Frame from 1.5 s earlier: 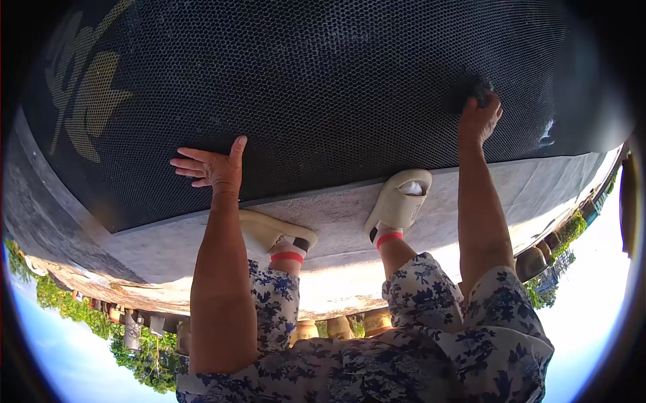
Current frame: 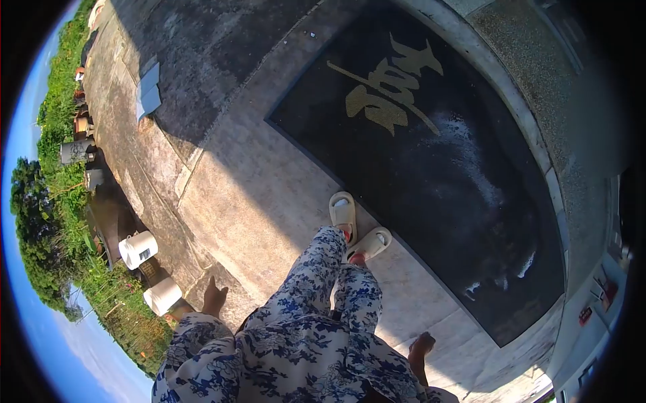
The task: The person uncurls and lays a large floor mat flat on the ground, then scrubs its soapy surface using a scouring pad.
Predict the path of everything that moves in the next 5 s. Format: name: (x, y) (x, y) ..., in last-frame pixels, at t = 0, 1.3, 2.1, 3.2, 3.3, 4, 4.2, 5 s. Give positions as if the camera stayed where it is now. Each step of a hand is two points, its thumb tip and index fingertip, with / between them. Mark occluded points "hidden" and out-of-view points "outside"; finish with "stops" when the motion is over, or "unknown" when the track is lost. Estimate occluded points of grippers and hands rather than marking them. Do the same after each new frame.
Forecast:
steel wool scouring pad: (427, 338) (337, 260) (248, 227) (320, 130) (327, 121) (335, 126) (336, 128) (376, 140)
left hand: (229, 289)/(212, 274) (153, 201)/(147, 191) (194, 83)/(194, 74) (305, 79)/(323, 69) (302, 92)/(322, 82) (295, 98)/(318, 85) stops
right hand: (419, 333)/(424, 335) (336, 250)/(330, 260) (244, 223)/(248, 229) (311, 127)/(321, 132) (318, 118)/(329, 120) (326, 125)/(330, 123) (330, 132)/(334, 129) (366, 137)/(374, 139)

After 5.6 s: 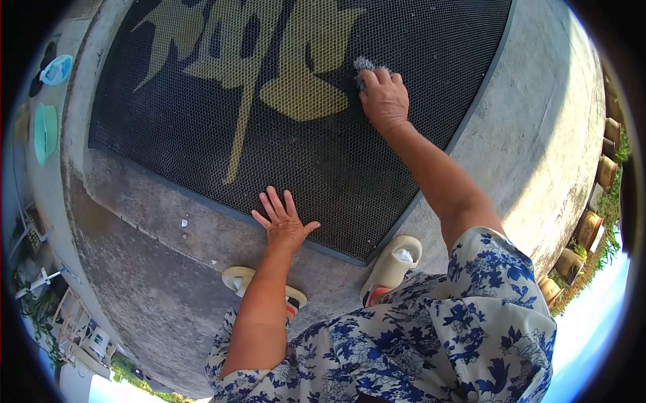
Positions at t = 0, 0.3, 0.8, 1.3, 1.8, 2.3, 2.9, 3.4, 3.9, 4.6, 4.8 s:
steel wool scouring pad: (364, 69) (307, 99) (275, 145) (285, 146) (336, 156) (405, 132) (422, 139) (392, 184) (375, 210) (398, 169) (428, 137)
right hand: (366, 93)/(364, 81) (321, 105)/(311, 95) (286, 148)/(276, 143) (293, 148)/(284, 143) (347, 162)/(337, 154) (411, 144)/(408, 136) (426, 151)/(426, 143) (401, 194)/(397, 189) (382, 222)/(377, 218) (400, 187)/(400, 178) (423, 151)/(431, 138)

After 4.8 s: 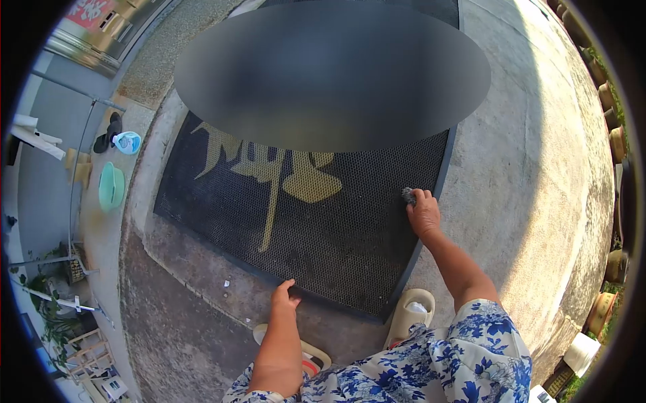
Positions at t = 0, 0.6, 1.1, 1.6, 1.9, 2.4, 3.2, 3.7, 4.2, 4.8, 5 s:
steel wool scouring pad: (409, 195) (415, 192) (402, 197) (364, 248) (377, 210) (409, 145) (357, 204) (339, 189) (350, 143) (324, 170) (333, 150)
large black floor mat with gold character: (303, 156) (320, 140) (319, 151) (306, 168) (316, 132) stops
left hand: (292, 279)/(290, 282) (281, 278)/(281, 276) (284, 279)/(284, 279) (293, 280)/(288, 282) (294, 283)/(272, 281) (318, 266)/(300, 268) stops
right hand: (408, 208)/(411, 195) (417, 202)/(420, 191) (410, 207)/(408, 198) (376, 255)/(370, 250) (379, 226)/(375, 218) (404, 154)/(409, 144) (363, 220)/(358, 214) (345, 205)/(340, 197) (351, 159)/(352, 147) (330, 185)/(327, 174) (340, 160)/(337, 153)

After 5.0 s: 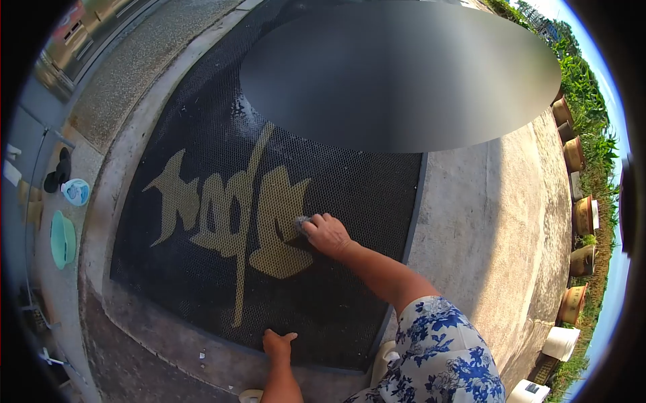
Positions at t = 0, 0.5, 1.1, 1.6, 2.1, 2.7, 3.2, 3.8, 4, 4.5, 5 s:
steel wool scouring pad: (303, 224) (287, 237) (293, 226) (276, 256) (279, 278) (317, 308) (330, 283) (309, 314) (307, 239) (328, 285) (356, 306)
right hand: (311, 233)/(307, 226) (300, 246)/(294, 239) (304, 234)/(299, 224) (290, 252)/(284, 248) (290, 289)/(284, 286) (330, 316)/(323, 314) (336, 297)/(331, 293) (320, 325)/(314, 324) (317, 248)/(312, 239) (341, 293)/(333, 290) (365, 318)/(360, 316)

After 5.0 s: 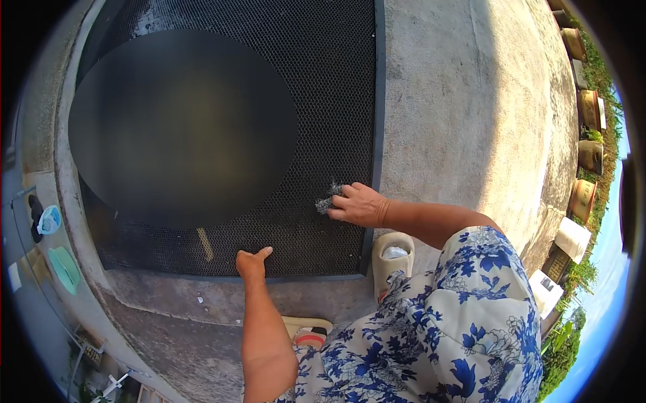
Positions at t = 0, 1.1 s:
steel wool scouring pad: (328, 199) (349, 191)
right hand: (343, 213)/(336, 212) (360, 209)/(350, 197)

